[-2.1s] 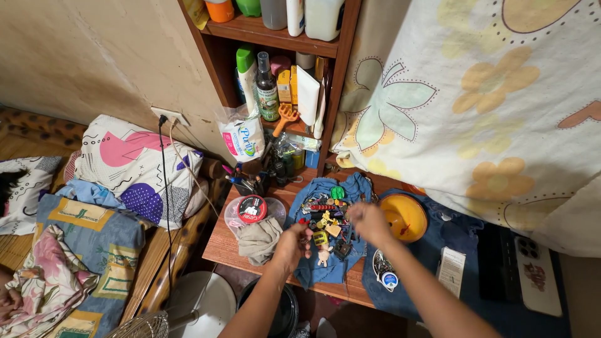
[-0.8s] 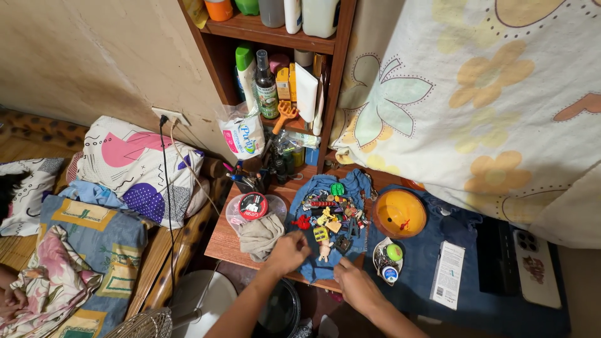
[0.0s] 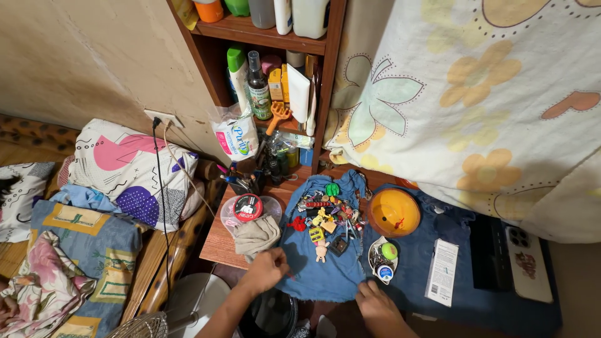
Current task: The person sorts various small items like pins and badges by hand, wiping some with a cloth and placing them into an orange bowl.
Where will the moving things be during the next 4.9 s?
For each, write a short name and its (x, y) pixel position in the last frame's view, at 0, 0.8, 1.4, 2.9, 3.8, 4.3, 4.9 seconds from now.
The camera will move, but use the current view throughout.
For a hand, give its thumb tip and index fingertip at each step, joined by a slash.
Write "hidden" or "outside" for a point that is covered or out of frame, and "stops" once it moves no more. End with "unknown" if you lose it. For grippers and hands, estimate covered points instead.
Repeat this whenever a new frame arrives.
left hand: (285, 268)/(283, 267) (310, 259)/(313, 253) (318, 241)/(310, 243) (335, 235)/(344, 226) (319, 207)/(316, 195) (317, 199)/(317, 192) (331, 211)/(344, 204)
right hand: (362, 306)/(358, 300) (347, 271)/(346, 264) (329, 245)/(333, 230) (345, 264)/(345, 258) (354, 218)/(354, 215) (330, 224)/(330, 204) (374, 231)/(370, 221)

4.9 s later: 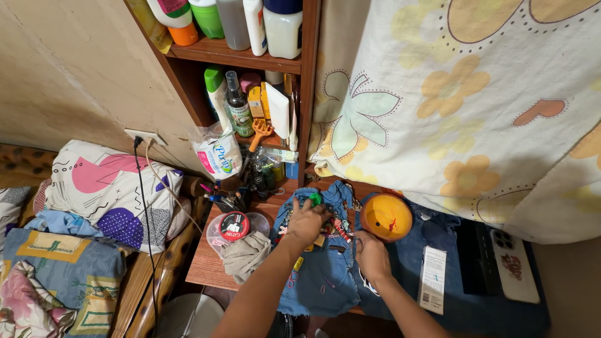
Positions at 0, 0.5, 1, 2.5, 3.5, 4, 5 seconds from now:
small green and white badge: hidden hidden hidden (300, 220) (323, 256) (332, 261) (330, 267)
left hand: (317, 225)/(329, 216) (340, 226)/(345, 223) (333, 213)/(333, 212) (296, 222)/(297, 222) (318, 254)/(320, 254) (306, 263)/(309, 260) (313, 275)/(313, 272)
right hand: (360, 243)/(356, 233) (366, 239)/(363, 232) (351, 231)/(349, 224) (347, 243)/(343, 243) (329, 255)/(327, 254) (336, 261)/(335, 260) (328, 321)/(323, 310)

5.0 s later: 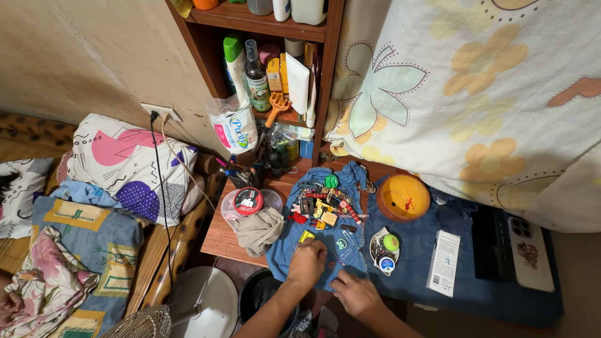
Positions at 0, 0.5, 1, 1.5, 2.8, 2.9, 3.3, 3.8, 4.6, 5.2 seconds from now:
left hand: (323, 252)/(324, 249) (324, 247)/(324, 245) (336, 230)/(346, 226) (332, 233)/(333, 231) (330, 186)/(324, 188) (326, 183)/(321, 185) (323, 176)/(322, 182) (329, 180)/(337, 183) (331, 263)/(323, 259) (325, 198)/(335, 198)
right hand: (337, 296)/(332, 286) (333, 269)/(334, 264) (363, 226)/(355, 222) (350, 238)/(349, 236) (359, 214)/(355, 211) (357, 207)/(354, 205) (360, 184)/(359, 185) (352, 187)/(351, 187) (353, 207)/(352, 206) (348, 195)/(347, 194)

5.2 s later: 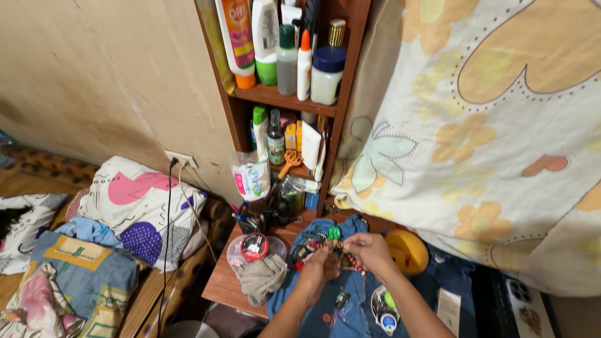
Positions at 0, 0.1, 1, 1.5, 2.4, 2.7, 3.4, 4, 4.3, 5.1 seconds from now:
long white carton: (449, 312) (449, 312) (449, 312) (439, 314) (351, 239) (353, 239) (363, 227) (357, 234) (358, 226) (350, 246)
left hand: (324, 248)/(333, 249) (326, 244)/(338, 243) (336, 251)/(341, 249) (331, 246)/(334, 243) (328, 222)/(332, 221) (329, 221)/(332, 221) (361, 221)/(358, 217) (352, 219)/(356, 212) (352, 221)/(353, 216) (354, 245)/(346, 233)
right hand: (346, 246)/(345, 246) (345, 245)/(344, 244) (383, 260)/(387, 254) (430, 297)/(463, 280) (364, 232)/(366, 225) (370, 226)/(367, 228) (366, 223)/(360, 228) (362, 225)/(356, 231) (358, 224)/(355, 229) (358, 219)/(357, 220)

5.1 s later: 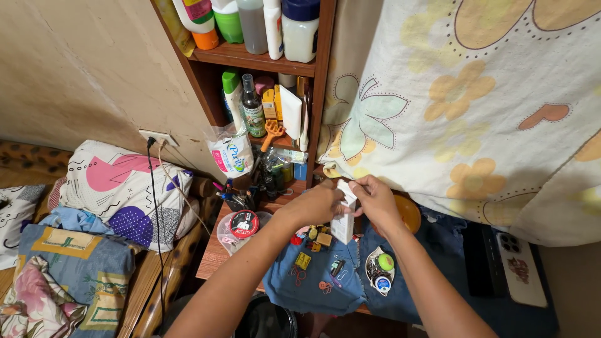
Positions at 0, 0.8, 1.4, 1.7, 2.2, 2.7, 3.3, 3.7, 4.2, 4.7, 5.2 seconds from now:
long white carton: (344, 214) (333, 217) (332, 195) (321, 188) (301, 171) (299, 174) stops
beige rag: (255, 254) (255, 254) (255, 254) (255, 254) (255, 254) (255, 254) (255, 254) (255, 254) (255, 254) (255, 254) (297, 211)
green plastic trinket: (326, 199) (326, 199) (326, 199) (326, 199) (326, 199) (326, 199) (323, 222) (321, 237) (318, 270) stops
tan square block: (324, 238) (324, 238) (324, 238) (324, 238) (324, 238) (324, 238) (324, 238) (324, 238) (323, 237) (343, 240) (330, 232)
left hand: (348, 213)/(339, 201) (336, 191)/(340, 187) (337, 182)/(343, 168) (318, 183)/(323, 162) (294, 177)/(295, 164) (297, 185)/(294, 163) (330, 201)/(324, 187) (325, 245)/(321, 228) (309, 254)/(309, 243) (292, 228)/(289, 215) (296, 219)/(295, 214)
right hand: (350, 185)/(350, 187) (350, 197)/(350, 187) (349, 178)/(346, 172) (335, 179)/(327, 172) (364, 197)/(357, 188) (371, 215)/(366, 206) (360, 229)/(355, 220) (349, 234)/(345, 227) (327, 245)/(329, 231) (346, 248)/(349, 240) (333, 241)/(336, 229)

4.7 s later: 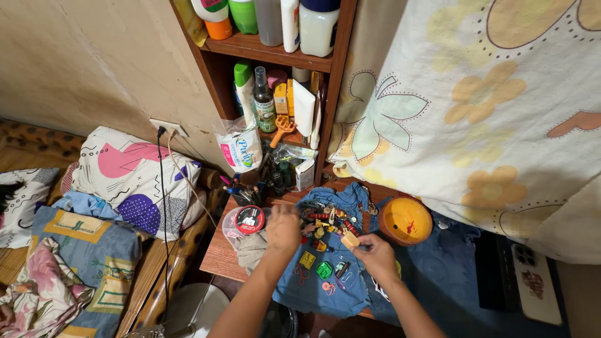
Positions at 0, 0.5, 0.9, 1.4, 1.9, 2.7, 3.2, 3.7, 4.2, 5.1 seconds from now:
beige rag: (252, 250) (305, 222) (316, 242) (323, 219) (298, 216) (255, 214) (254, 224) (294, 224) (287, 229) (290, 259)
tan square block: (350, 241) (337, 234) (337, 219) (340, 195) (326, 235) (286, 254) (286, 254) hidden hidden hidden
small dark round case: hidden hidden hidden hidden hidden (298, 222) (291, 221) (314, 234) (310, 235) (342, 232)
left hand: (298, 226)/(296, 213) (302, 218)/(302, 213) (317, 209)/(323, 198) (326, 213)/(325, 182) (297, 210)/(295, 200) (258, 220)/(252, 208) (259, 227)/(257, 221) (304, 227)/(304, 215) (279, 214)/(285, 226) (289, 263)/(292, 244)
right hand: (352, 250)/(356, 241) (340, 242)/(343, 229) (339, 225)/(341, 216) (349, 202)/(339, 200) (329, 245)/(336, 234) (292, 260)/(294, 244) (294, 237)/(297, 215) (303, 247)/(311, 226) (310, 248)/(319, 229) (340, 245)/(351, 226)

